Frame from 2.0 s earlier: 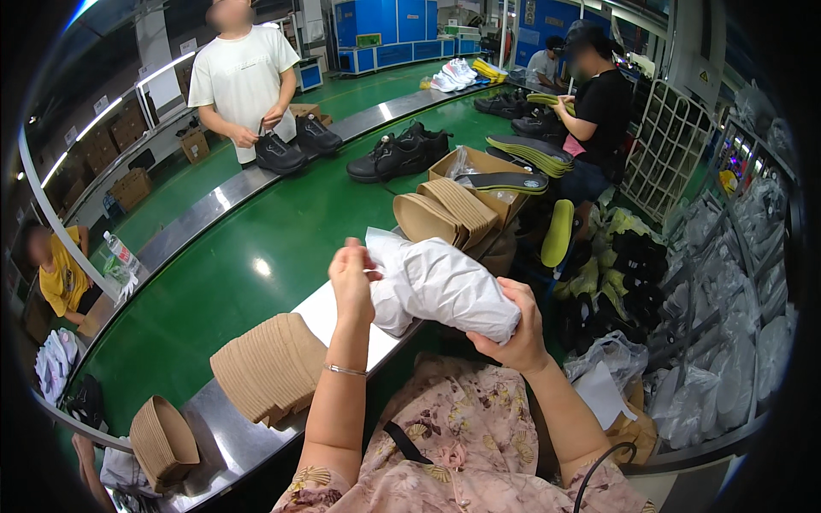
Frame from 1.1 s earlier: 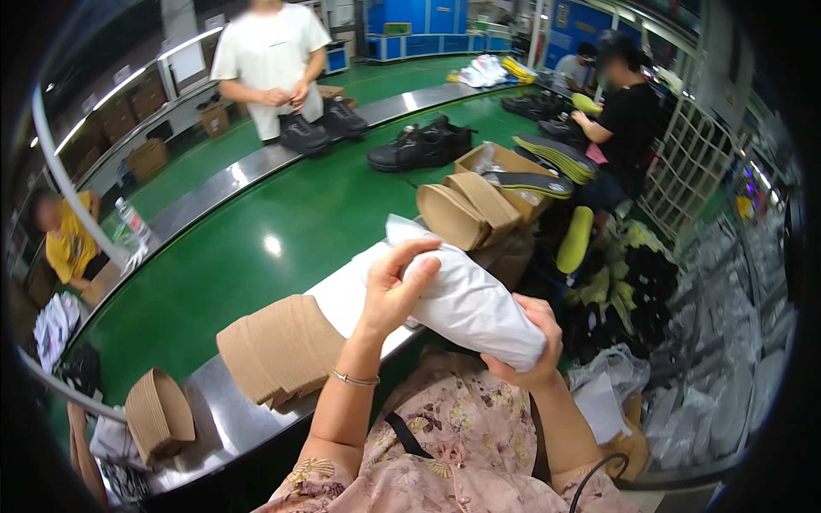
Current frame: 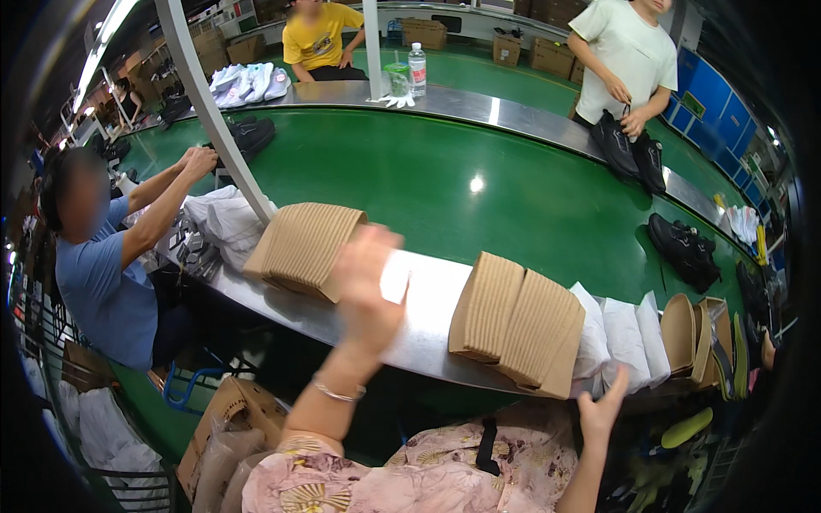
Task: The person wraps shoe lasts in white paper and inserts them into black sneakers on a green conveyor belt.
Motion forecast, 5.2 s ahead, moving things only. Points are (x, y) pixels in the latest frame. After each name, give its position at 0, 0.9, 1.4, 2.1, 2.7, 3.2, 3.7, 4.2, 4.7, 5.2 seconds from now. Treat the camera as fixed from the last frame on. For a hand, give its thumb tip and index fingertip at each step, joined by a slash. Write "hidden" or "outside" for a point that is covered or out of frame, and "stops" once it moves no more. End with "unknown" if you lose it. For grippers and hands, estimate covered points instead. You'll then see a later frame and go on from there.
brown cardboard shoe last: hidden (362, 259) (531, 330) (589, 482) (593, 472) (628, 466) (650, 442) (652, 430) (645, 433) (677, 419)
white wrapping paper sheet: outside outside outside outside outside outside (665, 507) (645, 486) (647, 470) (696, 447)
left hand: (416, 270)/(399, 243) (341, 265)/(316, 222) (419, 279)/(428, 250) (605, 455)/(601, 462) (610, 448)/(605, 453) (631, 455)/(629, 456) (630, 453)/(636, 450) (624, 448)/(634, 442) (624, 441)/(634, 437) (649, 439)/(658, 419)
right hand: (589, 385)/(620, 361) (352, 277)/(352, 291) (568, 356)/(556, 340) outside outside outside (642, 460)/(659, 456) (646, 447)/(669, 434) (636, 438)/(668, 427) (666, 420)/(697, 425)

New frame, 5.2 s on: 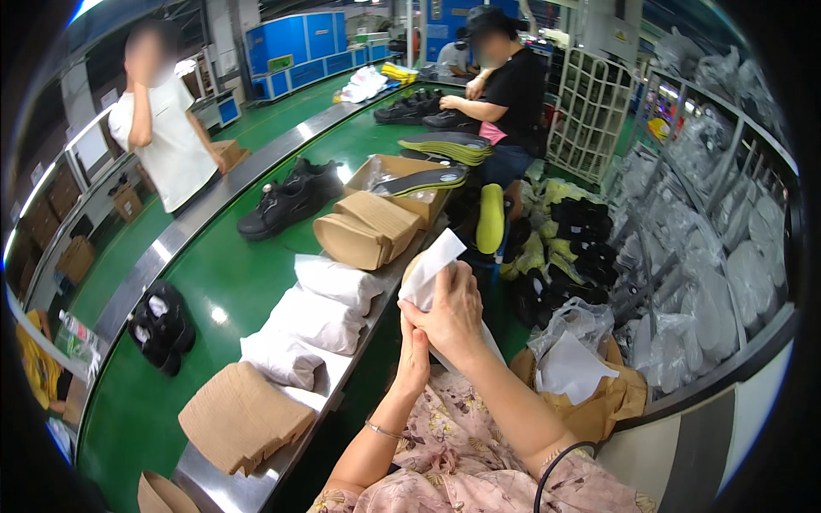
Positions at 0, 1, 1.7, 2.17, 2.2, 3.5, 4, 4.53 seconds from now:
brown cardboard shoe last: (421, 285) (405, 313) (391, 291) (383, 293) (385, 294) (363, 274) (340, 232) (315, 189)
white wrapping paper sheet: (439, 295) (418, 332) (394, 291) (385, 293) (387, 295) (359, 277) (335, 226) (312, 180)
left hand: (420, 329)/(416, 302) (381, 316)/(400, 300) (363, 294)/(405, 273) (373, 307)/(398, 286) (377, 310)/(401, 289) (308, 241)/(329, 238) (275, 209)/(266, 201) (267, 173)/(285, 173)
right hand: (411, 302)/(443, 259) (437, 301)/(430, 295) (428, 318)/(437, 308) (461, 298)/(433, 289) (459, 298)/(431, 291) (389, 304)/(388, 252) (365, 251)/(374, 202) (322, 192)/(339, 162)

